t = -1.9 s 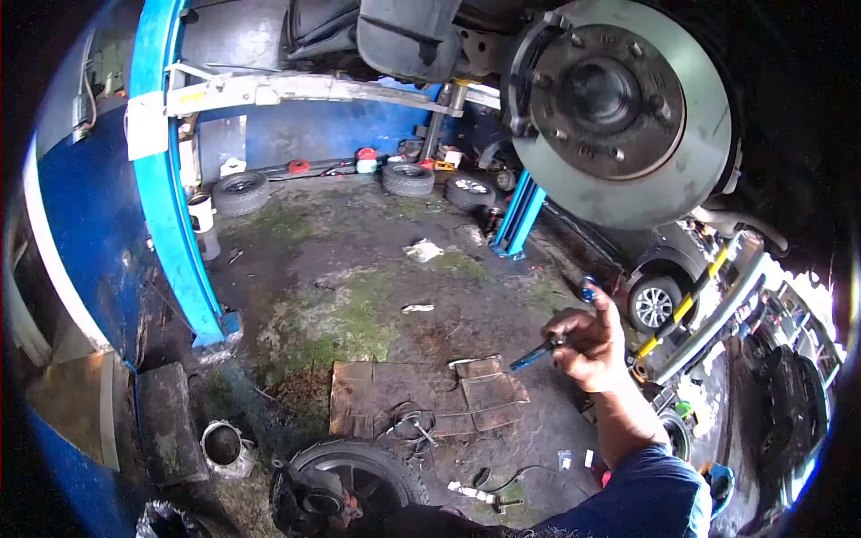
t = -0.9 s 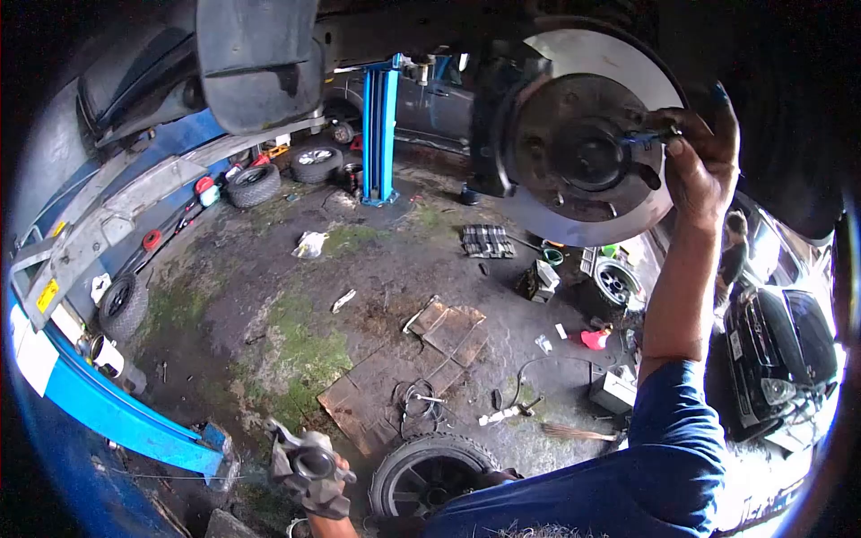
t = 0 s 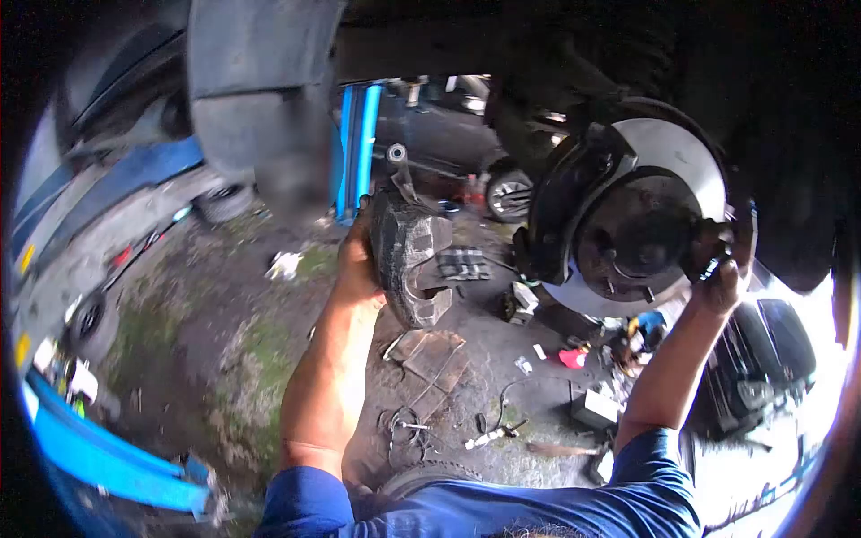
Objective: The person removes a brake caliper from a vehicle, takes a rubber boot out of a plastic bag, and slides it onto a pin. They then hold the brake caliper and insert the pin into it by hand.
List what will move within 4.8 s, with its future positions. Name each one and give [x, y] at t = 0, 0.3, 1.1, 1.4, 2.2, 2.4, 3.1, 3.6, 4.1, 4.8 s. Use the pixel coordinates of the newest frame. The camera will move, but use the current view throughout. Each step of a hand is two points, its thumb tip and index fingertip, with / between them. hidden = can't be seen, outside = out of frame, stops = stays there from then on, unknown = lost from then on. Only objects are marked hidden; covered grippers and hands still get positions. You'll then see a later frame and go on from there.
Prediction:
metal brake caliper: [406, 250] [482, 214] [552, 199] [562, 211] [565, 214] [558, 209] [434, 240] [372, 305] [353, 356] [316, 413]
blue-greased caliper slide pin: [713, 266] [712, 257] hidden hidden hidden hidden [708, 265] [593, 329] [469, 377] [429, 390]
left hand: [364, 206]/[405, 206] [429, 142]/[471, 152] [488, 116]/[516, 130] [504, 125]/[533, 140] [513, 128]/[540, 143] [507, 124]/[536, 138] [393, 170]/[437, 168] [351, 252]/[373, 266] [318, 313]/[347, 311] [285, 374]/[303, 379]
right hand: [727, 254]/[743, 202] [729, 243]/[734, 184] [727, 237]/[733, 181] [730, 240]/[735, 184] [732, 246]/[736, 190] [732, 252]/[738, 196] [732, 251]/[736, 188] [681, 303]/[704, 207] [490, 370]/[478, 302] [440, 381]/[433, 341]

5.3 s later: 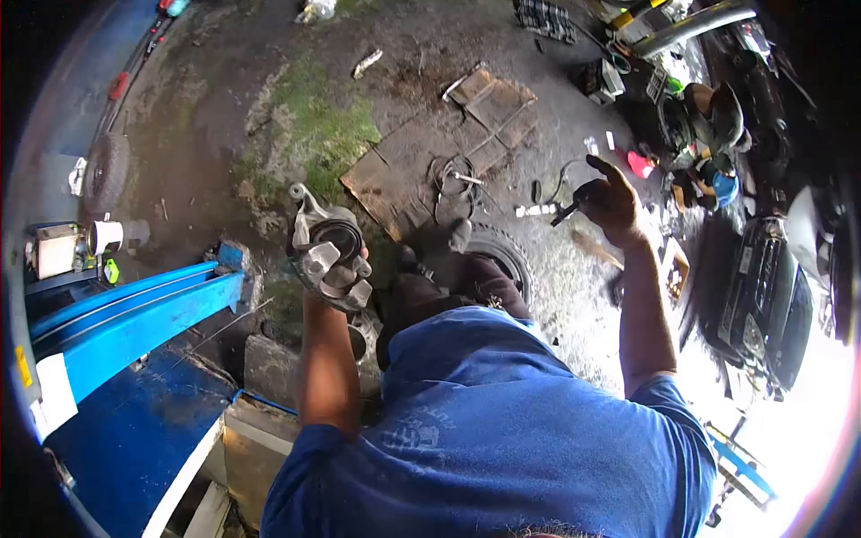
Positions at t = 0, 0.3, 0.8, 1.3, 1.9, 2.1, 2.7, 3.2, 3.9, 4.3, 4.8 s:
metal brake caliper: [331, 256] [347, 251] [422, 164] [400, 126] [406, 140] [411, 138] [426, 131] [426, 131] [426, 131] hidden hidden
blue-greased caliper slide pin: [568, 211] [566, 222] [573, 208] [541, 183] [467, 213] [465, 217] [494, 165] [537, 149] [570, 142] [575, 151] [578, 157]
left hand: [308, 228]/[343, 228] [330, 230]/[362, 229] [407, 139]/[418, 149] [395, 108]/[403, 114] [406, 129]/[398, 130] [412, 128]/[404, 129] [456, 144]/[455, 144] [527, 154]/[529, 153] [563, 140]/[564, 141] [565, 142]/[569, 144] [571, 144]/[573, 148]
right hand: [580, 204]/[587, 159] [575, 215]/[583, 181] [583, 205]/[596, 185] [549, 185]/[573, 182] [466, 215]/[482, 213] [463, 218]/[478, 217] [488, 169]/[508, 171] [528, 154]/[546, 152] [551, 146]/[570, 144] [560, 158]/[587, 157] [557, 184]/[584, 169]

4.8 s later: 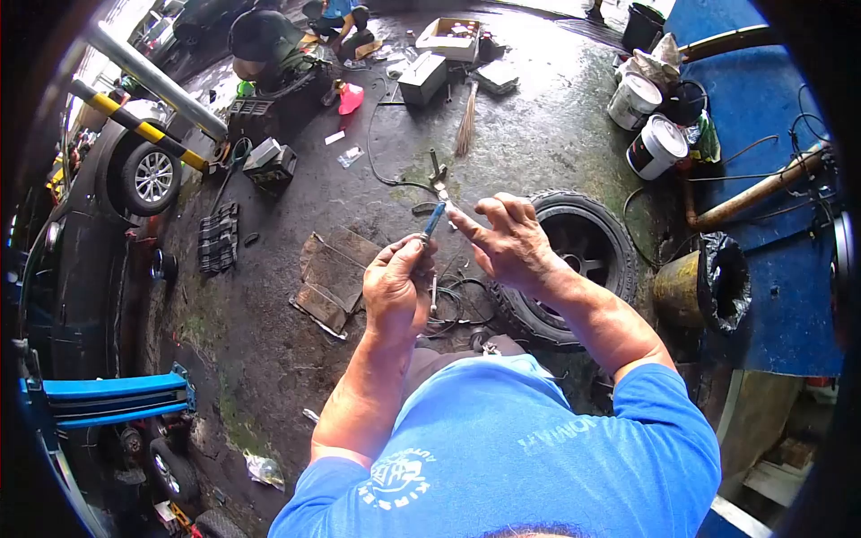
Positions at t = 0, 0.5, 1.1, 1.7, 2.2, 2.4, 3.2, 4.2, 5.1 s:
blue-greased caliper slide pin: [432, 225] [438, 220] [431, 232] [434, 242] [397, 241] [352, 264] [324, 236] [297, 117] [307, 55]
left hand: [411, 244]/[417, 237] [418, 240]/[419, 232] [412, 252]/[416, 247] [430, 266]/[420, 253] [393, 263]/[383, 255] [347, 283]/[341, 280] [319, 246]/[317, 244] [292, 119]/[291, 119] [303, 56]/[303, 57]
right hand: [484, 247]/[453, 211] [491, 279]/[462, 193] [501, 266]/[465, 227] [534, 275]/[484, 222] [509, 288]/[503, 237] [544, 286]/[551, 266] [489, 262]/[503, 250] [380, 145]/[402, 145] [368, 61]/[385, 60]

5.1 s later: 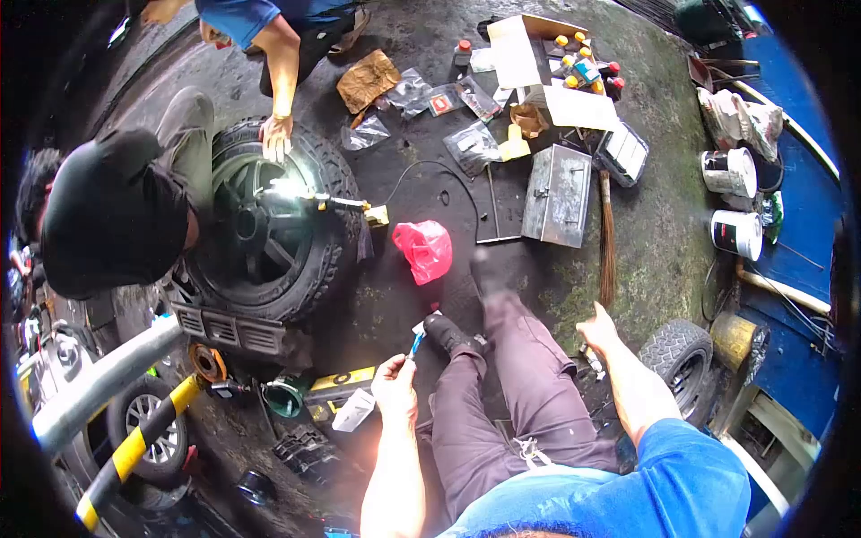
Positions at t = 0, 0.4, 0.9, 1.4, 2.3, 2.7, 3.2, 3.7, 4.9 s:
blue-greased caliper slide pin: [413, 348] [405, 247] [417, 221] [403, 192] [398, 289] [495, 434] [596, 478] [619, 505] [638, 520]
clear plastic parts bag with label: [472, 147] [472, 147] [468, 146] [467, 95] [444, 287] [509, 407] [586, 466] [605, 491] [606, 512]
left hand: [410, 362]/[402, 355] [399, 258]/[392, 257] [411, 227]/[405, 225] [396, 198]/[391, 197] [380, 323]/[378, 303] [469, 457]/[469, 441] [577, 495]/[578, 481] [602, 518]/[606, 508] [623, 530]/[629, 518]
right hand: [579, 326]/[597, 300] [483, 164]/[489, 142] [475, 144]/[490, 129] [476, 92]/[492, 75] [463, 302]/[455, 198] [524, 445]/[563, 387] [589, 501]/[645, 457] [658, 529]/[691, 504] [656, 529]/[699, 509]

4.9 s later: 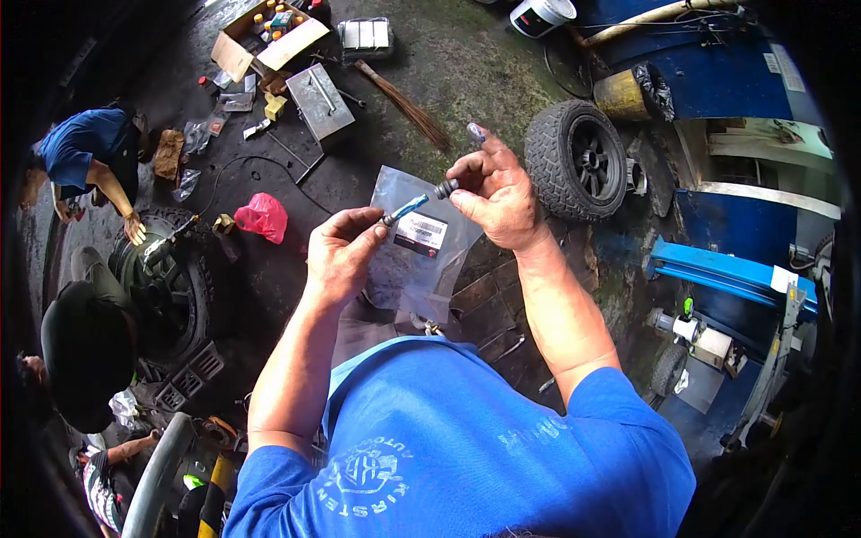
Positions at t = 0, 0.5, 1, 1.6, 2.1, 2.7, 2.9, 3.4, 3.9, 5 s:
blue-greased caliper slide pin: [406, 208] [403, 205] [395, 215] [390, 225] [389, 225] [393, 216] [394, 214] [390, 212] [386, 218] [389, 184]
black rubber boot: [445, 190] [437, 185] [411, 206] [385, 230] [388, 227] [381, 224] [378, 223] [385, 215] [380, 221] [377, 194]
clear plastic parts bag with label: [416, 247] [415, 250] [411, 263] [404, 281] [397, 280] [387, 257] [409, 274] [400, 270] [391, 276] [411, 262]
left hand: [383, 229]/[382, 214] [377, 221]/[381, 208] [375, 224]/[382, 214] [373, 228]/[381, 222] [379, 239]/[379, 224] [375, 237]/[372, 219] [382, 231]/[383, 218] [382, 228]/[380, 216] [374, 237]/[373, 221] [367, 201]/[369, 194]
right hand: [455, 200]/[474, 126] [447, 198]/[461, 119] [430, 213]/[437, 132] [413, 232]/[372, 183] [404, 235]/[355, 196] [384, 226]/[342, 171] [391, 215]/[345, 156] [395, 223]/[346, 182] [387, 232]/[334, 185] [454, 163]/[394, 90]

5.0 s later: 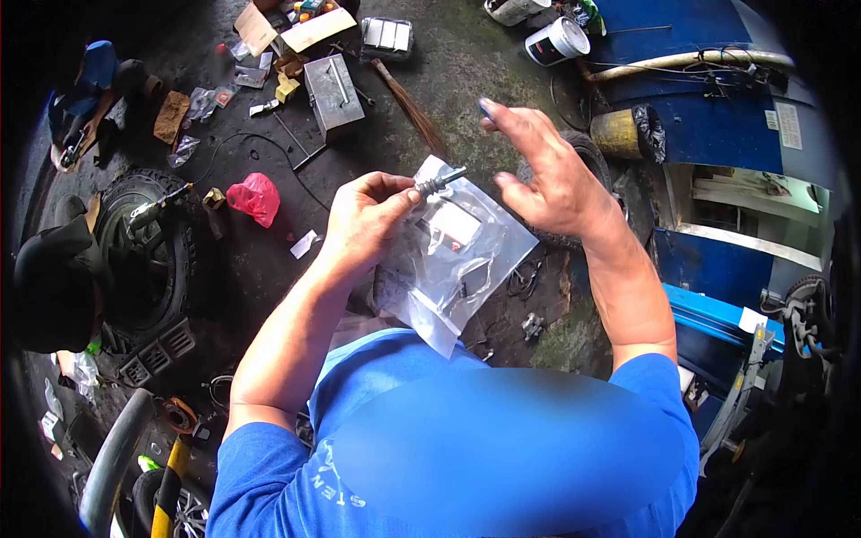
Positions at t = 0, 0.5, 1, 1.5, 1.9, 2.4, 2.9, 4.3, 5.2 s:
blue-greased caliper slide pin: [440, 182] [459, 180] [465, 180] [477, 169] [487, 166] [513, 162] [515, 163] [536, 190] [568, 271]
black rubber boot: [426, 188] [447, 187] [461, 182] [465, 174] [476, 173] [499, 167] [502, 168] [530, 192] [565, 271]
clear plastic parts bag with label: [448, 256] [467, 257] [474, 264] [475, 256] [481, 255] [500, 205] [500, 182] [520, 204] [557, 291]
left hand: [417, 193]/[417, 187] [436, 189]/[436, 185] [449, 184]/[450, 186] [452, 178]/[454, 177] [461, 173]/[464, 175] [484, 181]/[482, 169] [484, 188]/[485, 170] [517, 206]/[520, 191] [560, 274]/[555, 269]
right hand: [511, 174]/[488, 101] [519, 222]/[507, 137] [520, 202]/[491, 160] [541, 227]/[520, 148] [537, 230]/[509, 161] [541, 230]/[538, 152] [537, 225]/[567, 150] [564, 240]/[567, 192] [566, 344]/[575, 313]

